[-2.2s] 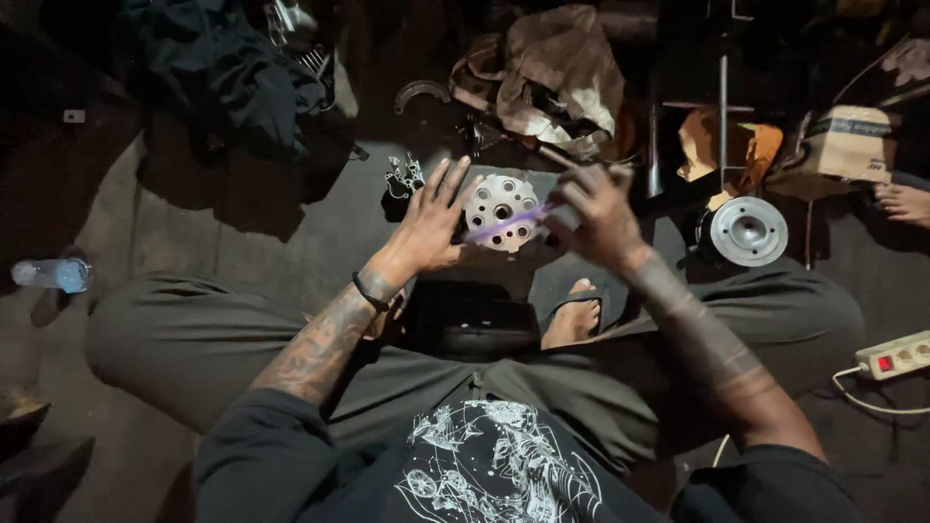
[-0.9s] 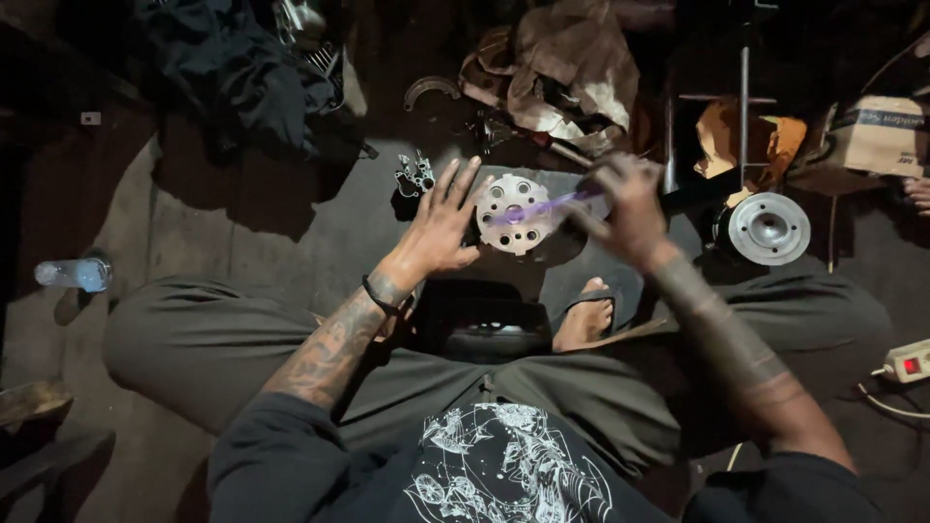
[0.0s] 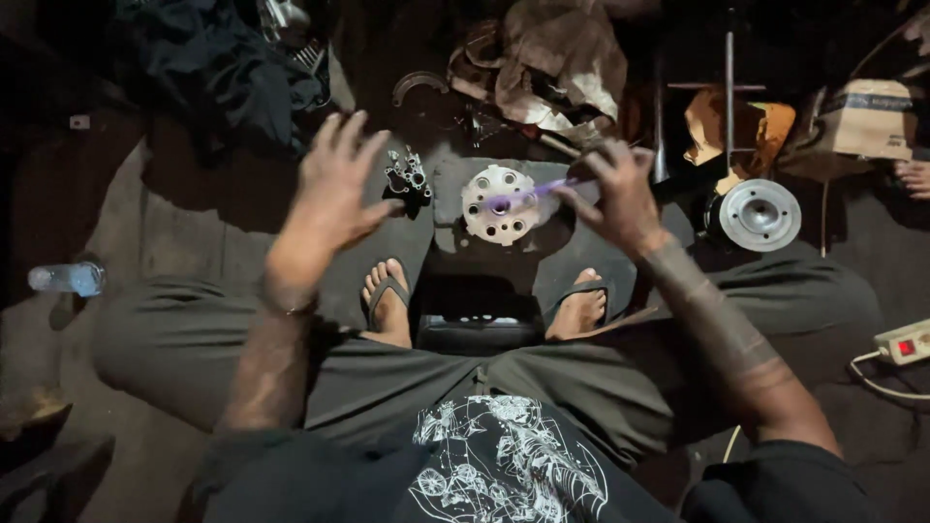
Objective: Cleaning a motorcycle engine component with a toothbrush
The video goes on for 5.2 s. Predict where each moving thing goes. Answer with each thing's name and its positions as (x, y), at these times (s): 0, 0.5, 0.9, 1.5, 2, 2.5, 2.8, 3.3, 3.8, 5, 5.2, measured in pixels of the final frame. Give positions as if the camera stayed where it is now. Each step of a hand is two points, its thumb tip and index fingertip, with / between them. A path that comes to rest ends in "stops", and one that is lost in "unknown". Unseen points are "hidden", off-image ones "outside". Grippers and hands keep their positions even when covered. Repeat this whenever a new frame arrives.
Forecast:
purple toothbrush: (539, 190) (533, 179) (523, 190) (517, 203) (544, 192) (521, 220) (523, 223) (538, 203) (545, 191) (510, 232) (545, 179)
left hand: (396, 212)/(391, 144) outside outside unknown
right hand: (549, 189)/(572, 177) (541, 185)/(562, 158) (545, 200)/(561, 178) (541, 203)/(563, 178) (559, 193)/(581, 176) (540, 212)/(561, 193) (548, 215)/(563, 198) (556, 205)/(570, 191) (565, 197)/(582, 186) (543, 218)/(549, 209) (570, 191)/(580, 176)

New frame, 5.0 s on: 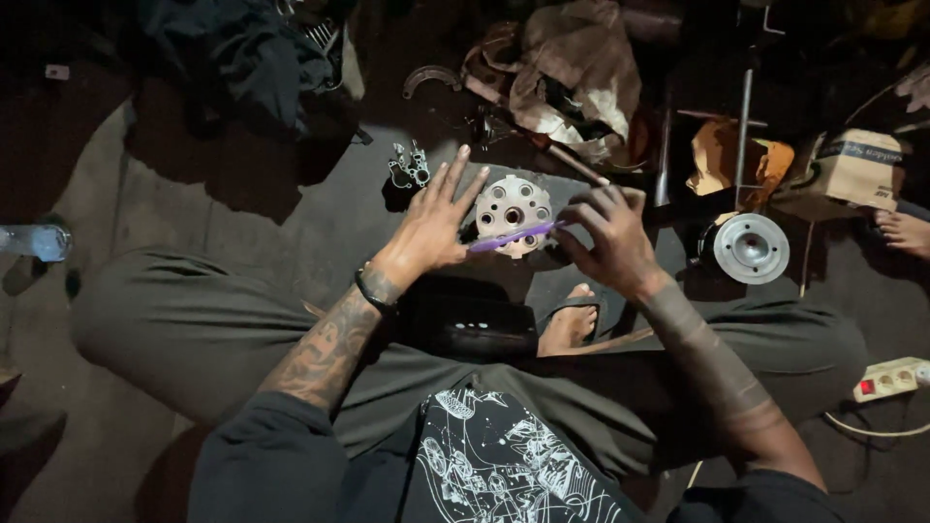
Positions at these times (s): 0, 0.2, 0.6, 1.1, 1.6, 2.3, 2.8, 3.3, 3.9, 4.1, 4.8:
purple toothbrush: (525, 232) (565, 185) (555, 199) (528, 231) (562, 199) (550, 217) (585, 188) (542, 224) (565, 211) stops
right hand: (558, 223)/(567, 215) (588, 200)/(600, 187) (581, 204)/(594, 195) (562, 227)/(571, 216) (585, 209)/(596, 192) (581, 219)/(590, 207) (597, 199)/(616, 187) (572, 221)/(589, 209) (585, 212)/(606, 208) (578, 221)/(596, 210) (582, 222)/(600, 208)

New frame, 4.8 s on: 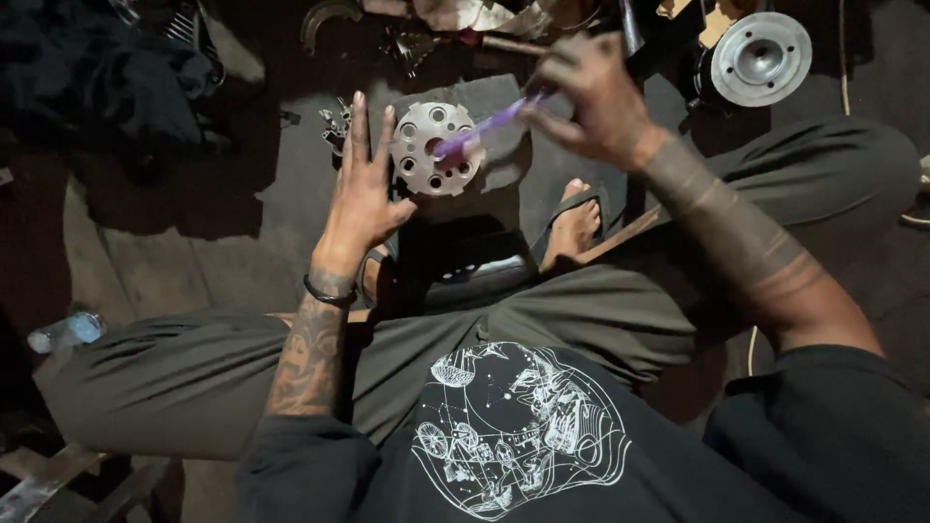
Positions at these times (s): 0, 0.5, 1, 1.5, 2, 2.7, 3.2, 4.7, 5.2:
purple toothbrush: (493, 122) (501, 122) (489, 161) (528, 104) (514, 138) (517, 157) (525, 119) (507, 154) (541, 117)
left hand: (407, 197)/(391, 108) (409, 201)/(393, 106) (427, 201)/(394, 111) (426, 205)/(396, 110) (436, 197)/(399, 110) stops
right hand: (522, 121)/(536, 97) (524, 112)/(546, 95) (511, 144)/(533, 119) (539, 102)/(567, 72) (529, 120)/(566, 102) (535, 135)/(565, 109) (540, 118)/(571, 88) (525, 135)/(555, 113) (554, 111)/(577, 75)

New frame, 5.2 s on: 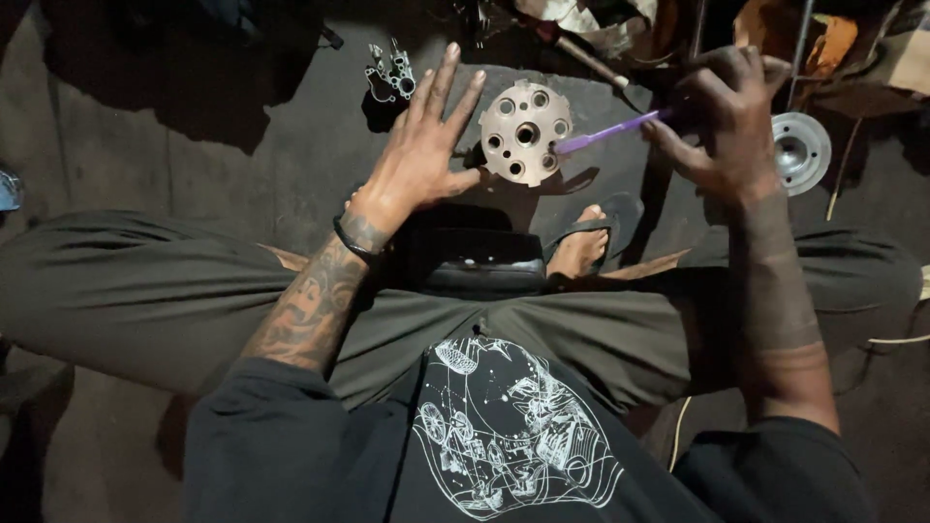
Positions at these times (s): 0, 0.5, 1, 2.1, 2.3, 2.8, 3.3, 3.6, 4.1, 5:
purple toothbrush: (618, 129) (587, 155) (606, 141) (629, 119) (628, 115) (607, 112) (625, 96) (614, 112) (605, 146) (618, 120)
left hand: (474, 175)/(481, 73) (482, 174)/(481, 73) (480, 174)/(481, 73) (515, 205)/(495, 77) (534, 201)/(514, 89) (530, 194)/(511, 87) (529, 193)/(502, 83) (528, 195)/(504, 86) (524, 193)/(501, 86) (520, 194)/(498, 86)
right hand: (634, 129)/(668, 102) (615, 151)/(645, 125) (629, 133)/(667, 113) (659, 117)/(694, 90) (657, 113)/(692, 86) (632, 106)/(670, 82) (635, 104)/(668, 85) (631, 122)/(657, 101) (623, 143)/(647, 123) (630, 125)/(662, 118)

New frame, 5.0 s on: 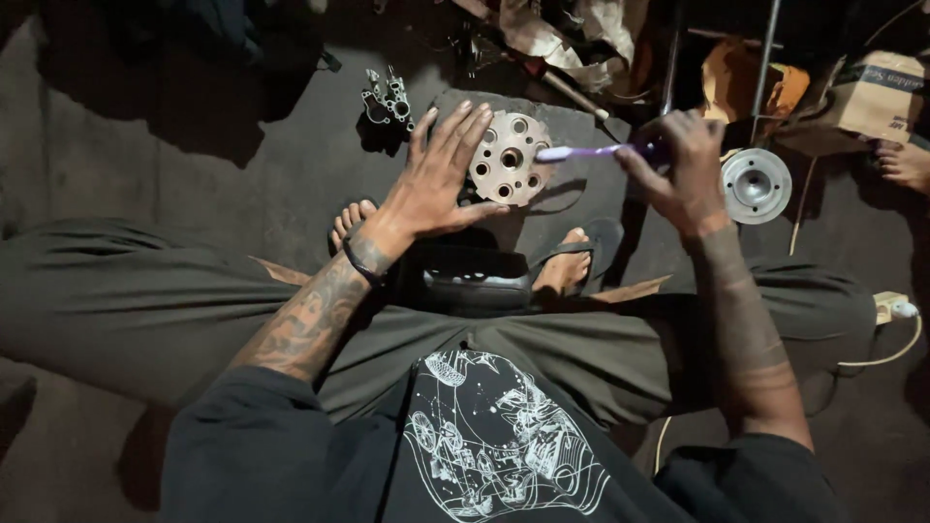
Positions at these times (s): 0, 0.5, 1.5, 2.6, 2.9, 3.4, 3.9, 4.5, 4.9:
purple toothbrush: (599, 151) (576, 175) (592, 164) (584, 159) (600, 145) (572, 180) (596, 146) (566, 179) (576, 163)
left hand: (508, 216)/(489, 115) (508, 214)/(490, 112) (478, 199)/(477, 120) (475, 197)/(476, 118) (464, 184)/(474, 114) (460, 168)/(479, 125) (486, 201)/(476, 117) (460, 169)/(469, 107) (478, 199)/(482, 116)
right hand: (609, 156)/(638, 151) (599, 165)/(622, 155) (612, 166)/(638, 152) (601, 159)/(625, 148) (615, 153)/(640, 138) (589, 173)/(613, 160) (609, 153)/(632, 142) (586, 174)/(609, 161) (603, 162)/(624, 149)

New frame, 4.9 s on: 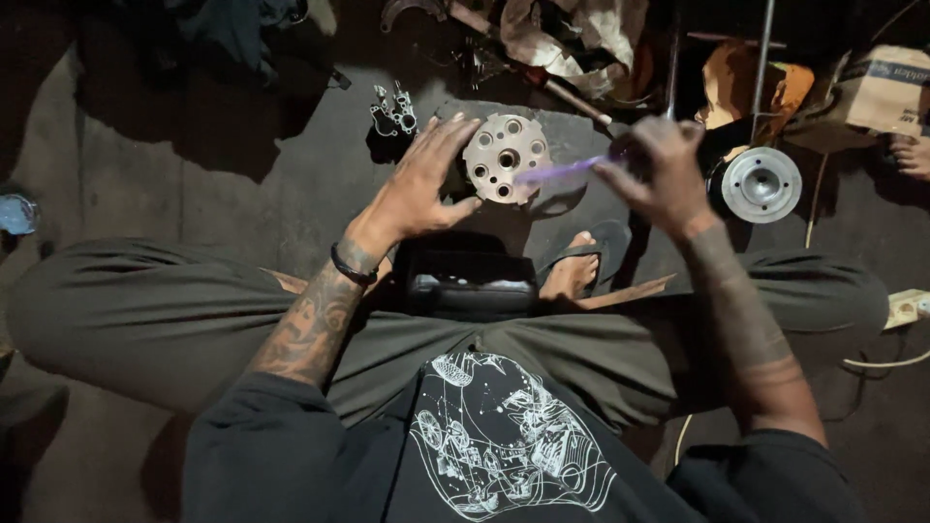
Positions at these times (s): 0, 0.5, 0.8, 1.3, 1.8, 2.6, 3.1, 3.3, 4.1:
purple toothbrush: (575, 167) (597, 151) (600, 153) (575, 173) (582, 163) (595, 152) (591, 159) (580, 170) (596, 143)
left hand: (479, 205)/(480, 124) (488, 209)/(482, 123) (471, 187)/(475, 126) (476, 199)/(472, 109) (491, 214)/(471, 109) (503, 214)/(478, 125) (481, 196)/(472, 126) (474, 184)/(470, 125) (500, 208)/(474, 127)
right hand: (602, 166)/(623, 153) (610, 161)/(634, 145) (611, 160)/(636, 144) (598, 168)/(622, 153) (602, 166)/(626, 151) (613, 158)/(639, 141) (609, 163)/(634, 149) (603, 170)/(627, 154) (609, 153)/(633, 137)

